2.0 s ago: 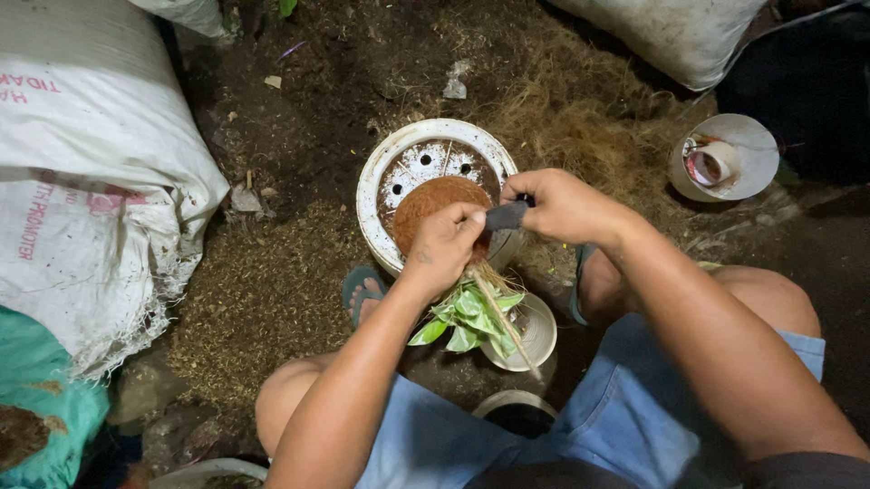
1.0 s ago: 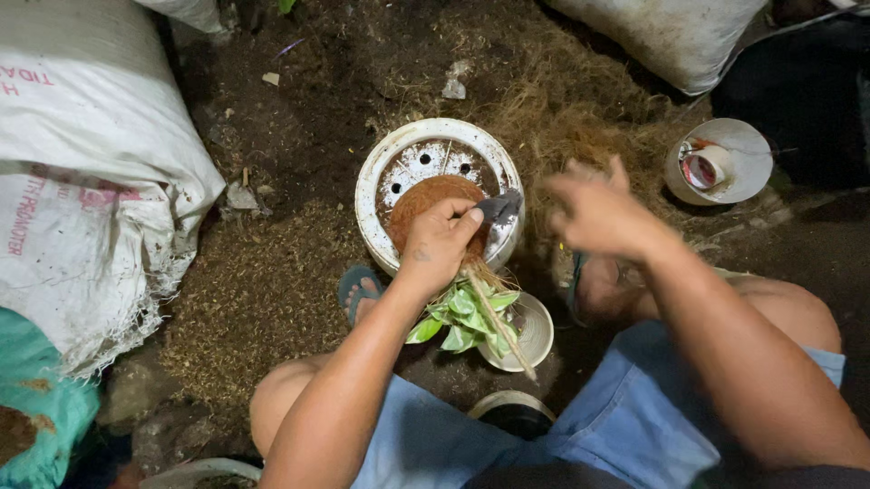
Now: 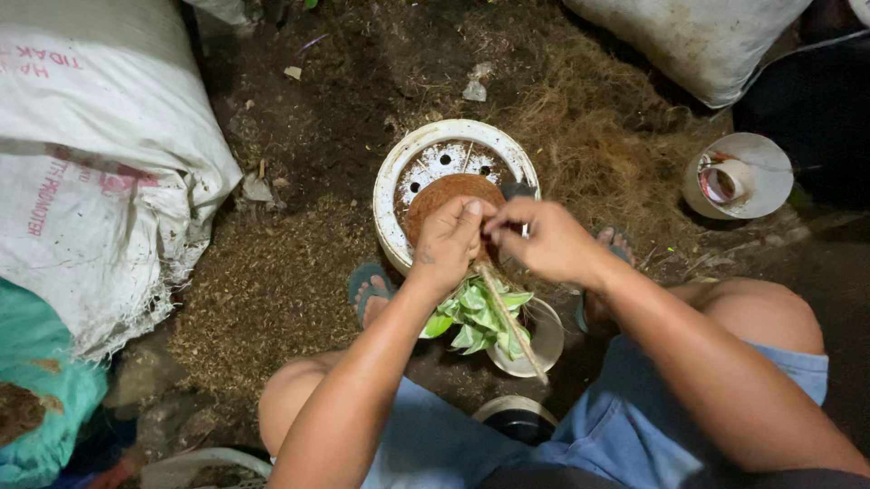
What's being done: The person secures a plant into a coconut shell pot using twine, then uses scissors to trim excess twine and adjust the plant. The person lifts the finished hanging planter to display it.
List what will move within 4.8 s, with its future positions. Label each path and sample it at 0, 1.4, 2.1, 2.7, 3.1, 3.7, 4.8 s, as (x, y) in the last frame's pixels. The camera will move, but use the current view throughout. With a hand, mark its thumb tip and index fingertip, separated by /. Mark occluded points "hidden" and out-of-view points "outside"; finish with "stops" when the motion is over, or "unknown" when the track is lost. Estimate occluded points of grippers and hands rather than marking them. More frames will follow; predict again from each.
left hand: (475, 209)/(491, 216) (475, 207)/(479, 231) (492, 222)/(496, 232) (490, 230)/(500, 231) (473, 212)/(494, 218) (480, 208)/(503, 204) (478, 207)/(491, 211)
right hand: (499, 240)/(491, 234) (510, 231)/(509, 230) (514, 207)/(516, 206) (500, 234)/(500, 228) (521, 179)/(514, 168) (493, 225)/(498, 186) (523, 198)/(518, 180)

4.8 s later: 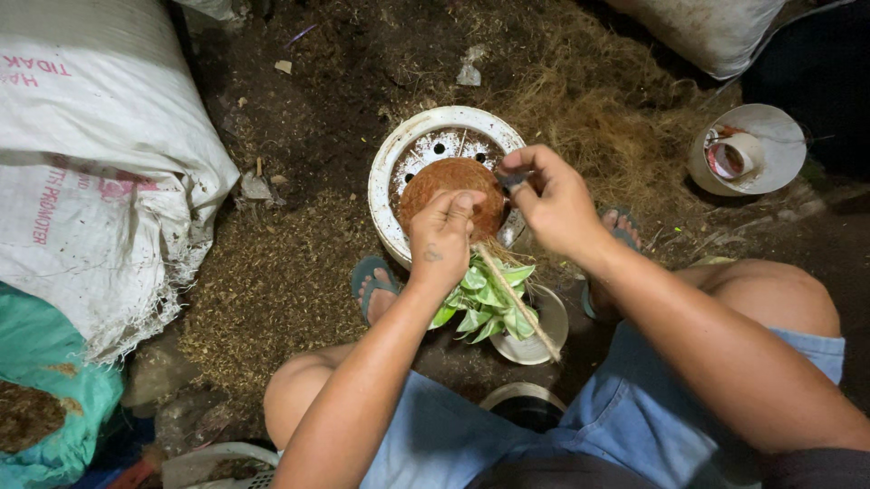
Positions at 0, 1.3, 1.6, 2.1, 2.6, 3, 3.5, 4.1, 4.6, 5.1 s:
left hand: (468, 196)/(483, 199) (458, 187)/(473, 185) (472, 210)/(479, 187) (461, 234)/(459, 224) (475, 244)/(468, 243) (468, 249)/(462, 252) (461, 233)/(465, 228) (452, 224)/(451, 233) (452, 237)/(444, 238) (452, 239)/(445, 241)
right hand: (514, 185)/(509, 166) (495, 234)/(475, 213) (508, 243)/(493, 235) (486, 231)/(481, 233) (484, 230)/(482, 233) (483, 228)/(482, 234) (480, 226)/(479, 230) (496, 229)/(491, 216) (534, 249)/(506, 229) (491, 222)/(487, 233)

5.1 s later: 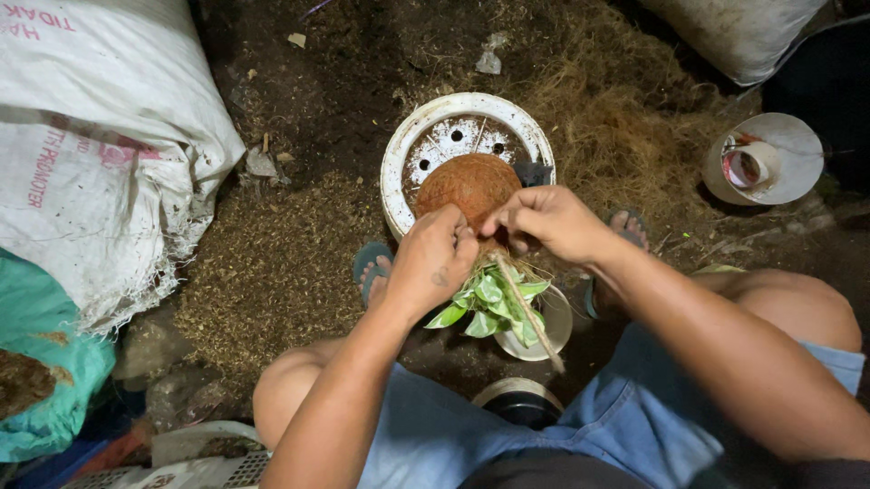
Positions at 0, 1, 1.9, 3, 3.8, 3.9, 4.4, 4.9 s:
left hand: (466, 232)/(458, 234) (478, 198)/(482, 201) (489, 219)/(486, 220) (491, 230)/(494, 227) (496, 232)/(510, 196) stops
right hand: (506, 217)/(501, 227) (492, 236)/(491, 233) (492, 232)/(495, 226) (524, 221)/(519, 200) (525, 253)/(516, 243) (531, 258)/(513, 242) (523, 257)/(513, 244) (515, 225)/(516, 210)

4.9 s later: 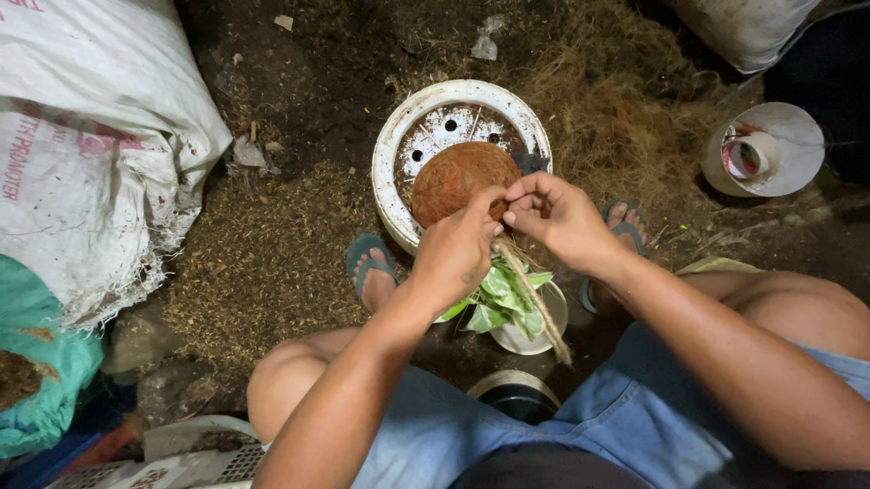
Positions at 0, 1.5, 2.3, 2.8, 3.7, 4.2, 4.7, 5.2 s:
left hand: (492, 226)/(498, 188) (502, 220)/(501, 221) (488, 220)/(487, 220) (478, 218)/(473, 218) (474, 201)/(468, 207) (480, 201)/(476, 206) (487, 202)/(484, 202) (487, 223)/(495, 178)
right hand: (509, 217)/(509, 202) (509, 215)/(505, 225) (518, 222)/(512, 208) (531, 219)/(529, 205) (542, 204)/(529, 194) (525, 226)/(514, 215) (496, 236)/(489, 226) (505, 259)/(493, 250)

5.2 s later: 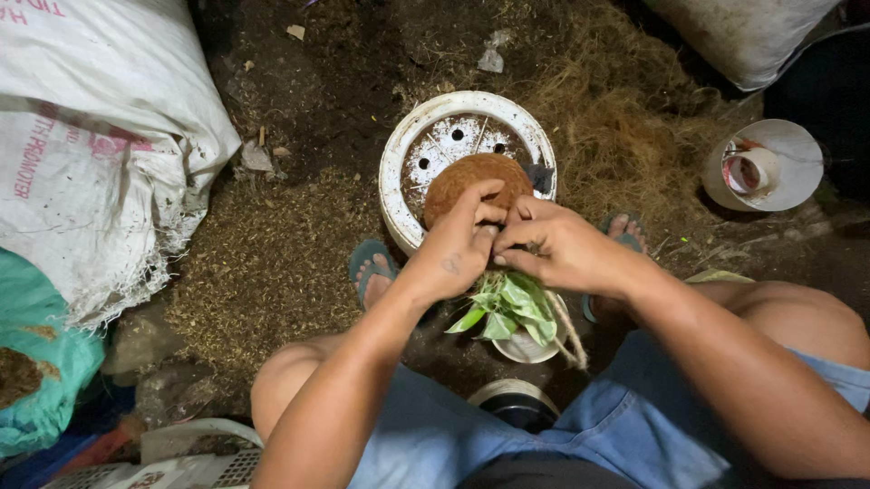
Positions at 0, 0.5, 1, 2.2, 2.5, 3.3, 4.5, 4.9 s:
red-handled scissors: hidden hidden hidden hidden hidden hidden (790, 320) (751, 193)
left hand: (488, 229)/(497, 185) (492, 234)/(490, 184) (494, 241)/(496, 187) (476, 233)/(463, 233) (466, 230)/(459, 230) (486, 216)/(478, 220) (479, 193)/(474, 177) (491, 190)/(490, 174)
right hand: (505, 265)/(494, 255) (510, 226)/(508, 225) (510, 225)/(512, 206) (514, 218)/(517, 208) (520, 219)/(521, 208) (500, 198)/(495, 190) (759, 312)/(813, 320) (714, 224)/(742, 164)

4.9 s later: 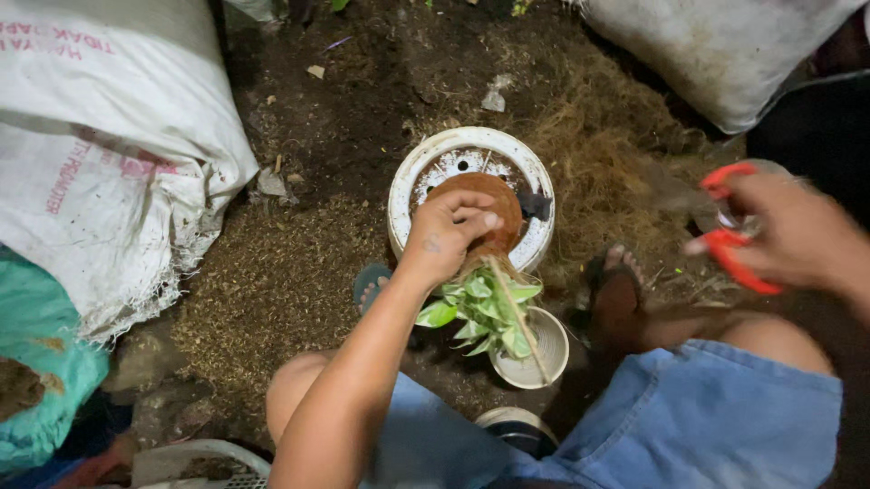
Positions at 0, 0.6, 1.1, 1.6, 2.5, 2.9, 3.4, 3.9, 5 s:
coconut fiber planter with leafy plant and rope handle: (474, 220) (469, 219) (470, 219) (471, 218) (481, 216) (471, 200) (500, 165) (533, 164) (511, 172)
red-handled scissors: (720, 221) (525, 241) (522, 240) (517, 241) (536, 198) (587, 252) stops
left hand: (492, 220)/(491, 206) (493, 223)/(495, 202) (490, 219)/(493, 202) (491, 221)/(495, 202) (473, 214)/(473, 188) (442, 170)/(444, 163) (416, 147)/(461, 130) (429, 160)/(468, 128) (385, 173)/(466, 135)
right hand: (702, 256)/(724, 202) (564, 278)/(565, 229) (552, 281)/(556, 230) (546, 277)/(547, 231) (540, 206)/(549, 194) (519, 177)/(498, 158) (548, 127)/(522, 128) (595, 108)/(550, 97) (630, 95)/(567, 84)

